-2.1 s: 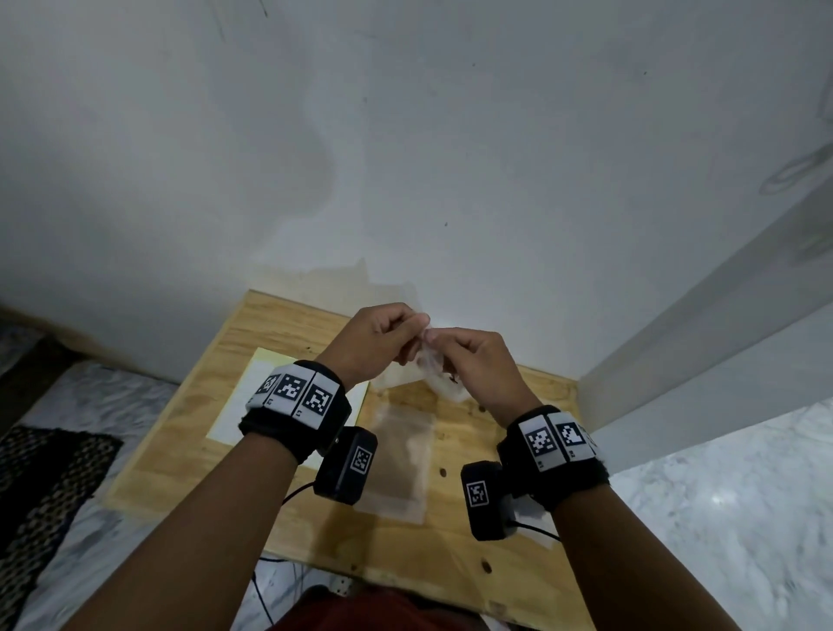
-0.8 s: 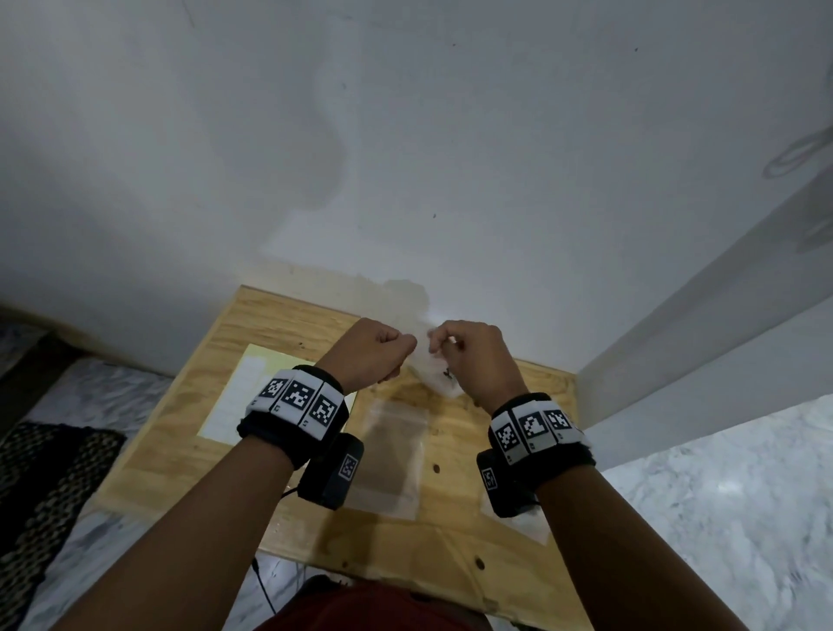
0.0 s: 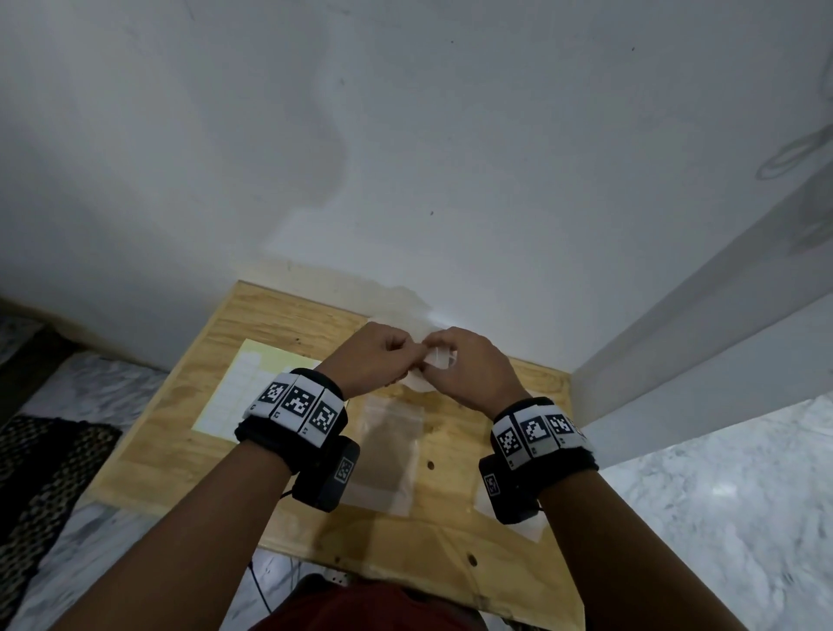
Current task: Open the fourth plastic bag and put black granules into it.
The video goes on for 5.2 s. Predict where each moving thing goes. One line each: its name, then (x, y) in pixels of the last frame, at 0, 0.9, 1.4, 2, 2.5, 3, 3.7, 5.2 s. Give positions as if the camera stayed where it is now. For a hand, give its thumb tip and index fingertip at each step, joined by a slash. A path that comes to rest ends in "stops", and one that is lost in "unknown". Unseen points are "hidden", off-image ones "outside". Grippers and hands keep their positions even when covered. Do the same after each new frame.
clear zip plastic bag: (424, 370) (408, 347) (397, 357) (413, 364) (412, 367) (421, 362) (420, 359) (426, 354)
metal spoon: hidden (453, 347) (449, 353) (459, 363) (458, 364) (454, 359) (452, 360) (461, 342)
left hand: (425, 346)/(406, 370) (430, 376)/(409, 310) (420, 381)/(405, 341) (438, 378)/(420, 360) (441, 379)/(414, 361) (440, 381)/(415, 359) (439, 376)/(417, 350) (451, 375)/(429, 347)
right hand: (412, 359)/(418, 342) (460, 319)/(456, 328) (461, 359)/(469, 358) (474, 369)/(467, 380) (472, 368)/(473, 378) (466, 373)/(450, 377) (470, 370)/(459, 372) (487, 352)/(482, 358)

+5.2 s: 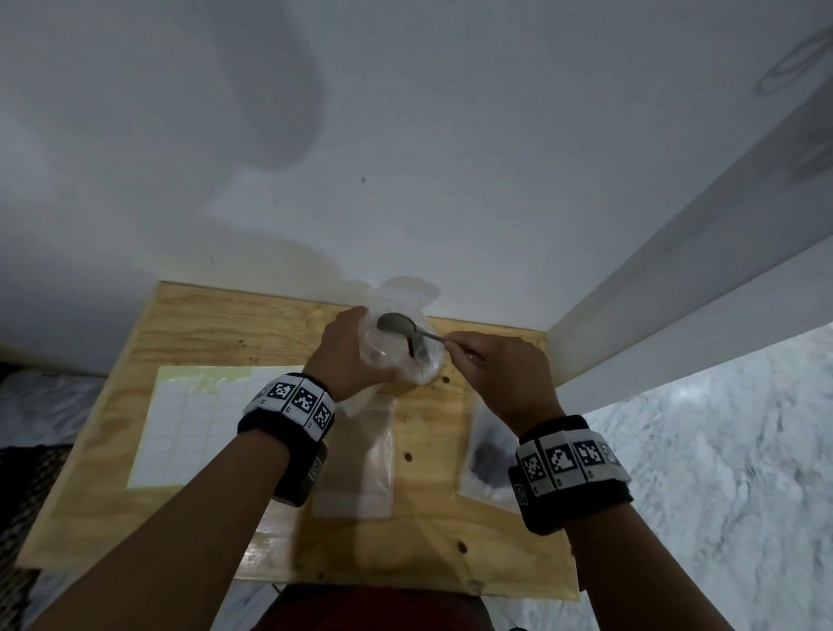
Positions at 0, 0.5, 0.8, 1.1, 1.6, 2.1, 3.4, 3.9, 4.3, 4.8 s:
clear zip plastic bag: (383, 349) (369, 358) (381, 348) (382, 349) (385, 347) (383, 346) stops
metal spoon: (419, 332) (433, 360) (430, 354) (426, 356) (422, 342) (416, 342) (417, 330) (440, 326) (434, 367) (426, 358)
left hand: (412, 371)/(386, 337) (387, 379)/(365, 337) (411, 369)/(379, 335) (407, 367)/(380, 347) (404, 370)/(382, 340) (405, 367)/(380, 338) (401, 375)/(378, 333) (401, 378)/(365, 323) (395, 379)/(368, 332) (400, 362)/(371, 344)
right hand: (449, 342)/(446, 345) (467, 366)/(478, 385) (453, 358)/(460, 372) (452, 364)/(454, 376) (435, 355)/(428, 351) (429, 348)/(419, 343) (461, 335)/(451, 337) (478, 337)/(471, 337) (463, 366)/(465, 391) (454, 354)/(452, 374)

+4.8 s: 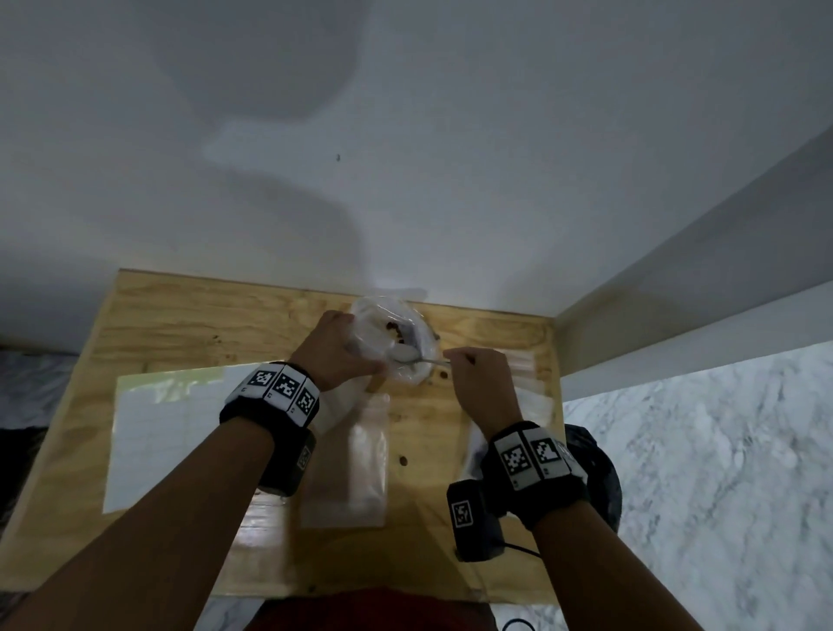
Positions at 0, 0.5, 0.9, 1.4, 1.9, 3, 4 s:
metal spoon: (422, 358) (412, 361) (420, 359) (422, 341) (416, 336) (427, 336) (415, 346)
left hand: (392, 370)/(361, 341) (398, 368)/(374, 338) (388, 370)/(363, 331) (403, 371)/(368, 331) (392, 367)/(367, 331) (386, 375)/(363, 323) (401, 382)/(384, 333)
right hand: (454, 354)/(451, 375) (431, 384)/(424, 389) (445, 382)/(441, 372) (433, 366)/(429, 380) (437, 348)/(420, 347) (461, 350)/(440, 347) (467, 353)/(450, 354)

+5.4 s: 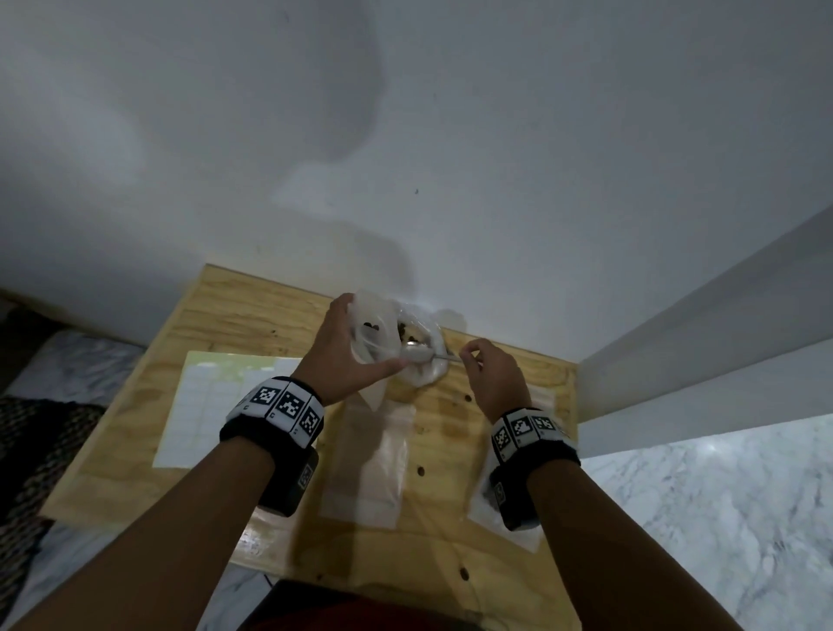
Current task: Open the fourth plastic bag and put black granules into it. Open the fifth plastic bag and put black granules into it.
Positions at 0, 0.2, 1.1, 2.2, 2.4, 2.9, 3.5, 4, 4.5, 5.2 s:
clear zip plastic bag: (374, 341) (376, 345) (426, 342) hidden hidden hidden outside (640, 555) (508, 624) (508, 624)
left hand: (406, 361)/(358, 294) (402, 365)/(357, 305) (447, 346)/(389, 282) (488, 235)/(482, 267) (494, 262)/(497, 285) (498, 302)/(503, 322) (537, 448)/(505, 461) (482, 474)/(483, 477) (469, 450)/(462, 436) (364, 463)/(344, 448)
right hand: (465, 349)/(463, 353) (473, 344)/(473, 350) (422, 320)/(428, 310) (542, 262)/(528, 276) (527, 274)/(521, 285) (533, 313)/(537, 332) (595, 440)/(590, 476) (541, 468)/(548, 490) (549, 442)/(560, 431) (395, 425)/(407, 396)

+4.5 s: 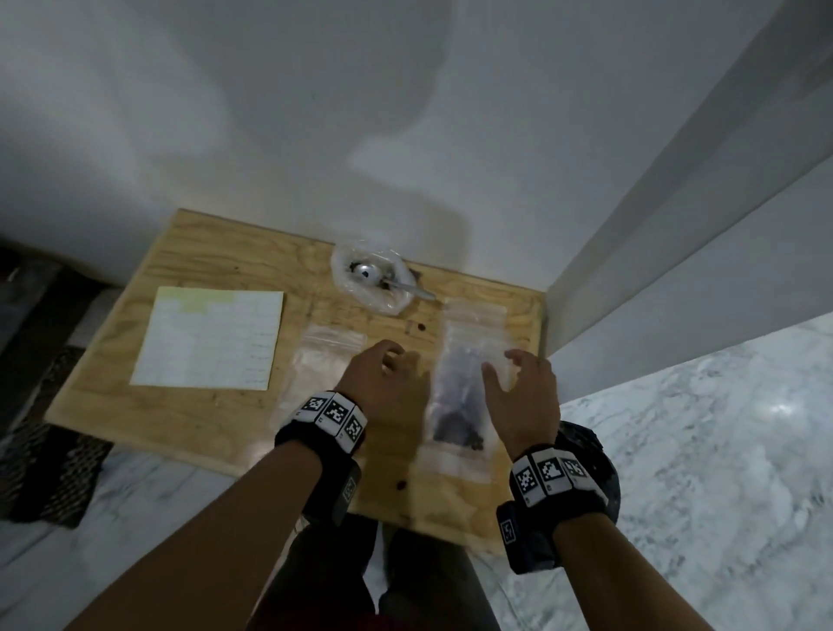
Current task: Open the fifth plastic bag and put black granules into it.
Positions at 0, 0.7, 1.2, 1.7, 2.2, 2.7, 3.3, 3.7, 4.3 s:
clear zip plastic bag: (314, 375) (330, 379) (305, 354) (274, 296) (255, 299) (291, 285) (311, 287) (314, 282) (323, 299)
left hand: (408, 370)/(404, 358) (317, 385)/(302, 372) (292, 331)/(282, 331) (268, 233)/(284, 260) (282, 239)/(276, 263) (301, 246)/(297, 273) (314, 252)/(296, 276) (319, 235)/(303, 265) (335, 274)/(295, 295)
right hand: (487, 362)/(504, 353) (347, 350)/(364, 326) (339, 316)/(341, 318) (279, 255)/(280, 259) (285, 259)/(275, 267) (311, 251)/(313, 266) (330, 250)/(332, 260) (329, 239)/(332, 253) (364, 289)/(332, 295)

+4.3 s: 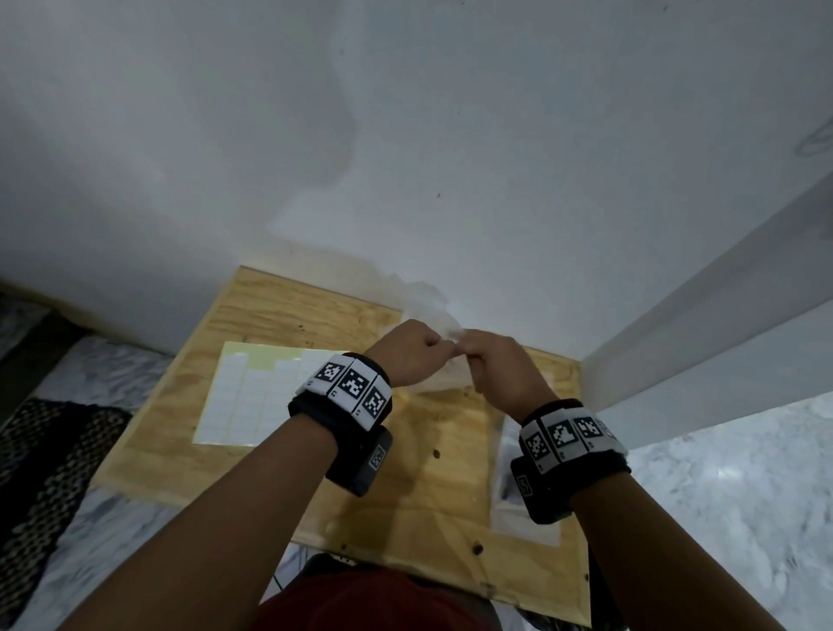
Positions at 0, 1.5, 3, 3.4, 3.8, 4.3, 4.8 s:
clear zip plastic bag: (445, 364) (409, 358) (412, 346) (410, 347) (414, 349) (423, 354) (425, 347)
metal spoon: hidden (455, 344) (459, 326) (459, 332) (475, 335) (475, 342) (465, 340)
left hand: (453, 342)/(426, 360) (424, 389)/(407, 336) (437, 361)/(408, 330) (437, 361)/(405, 332) (431, 366)/(419, 337) (443, 375)/(420, 339) (441, 369)/(417, 329)
right hand: (471, 355)/(440, 359) (475, 354)/(485, 351) (469, 327)/(473, 342) (476, 336)/(482, 354) (495, 331)/(497, 349) (491, 344)/(492, 358) (482, 346)/(472, 360)

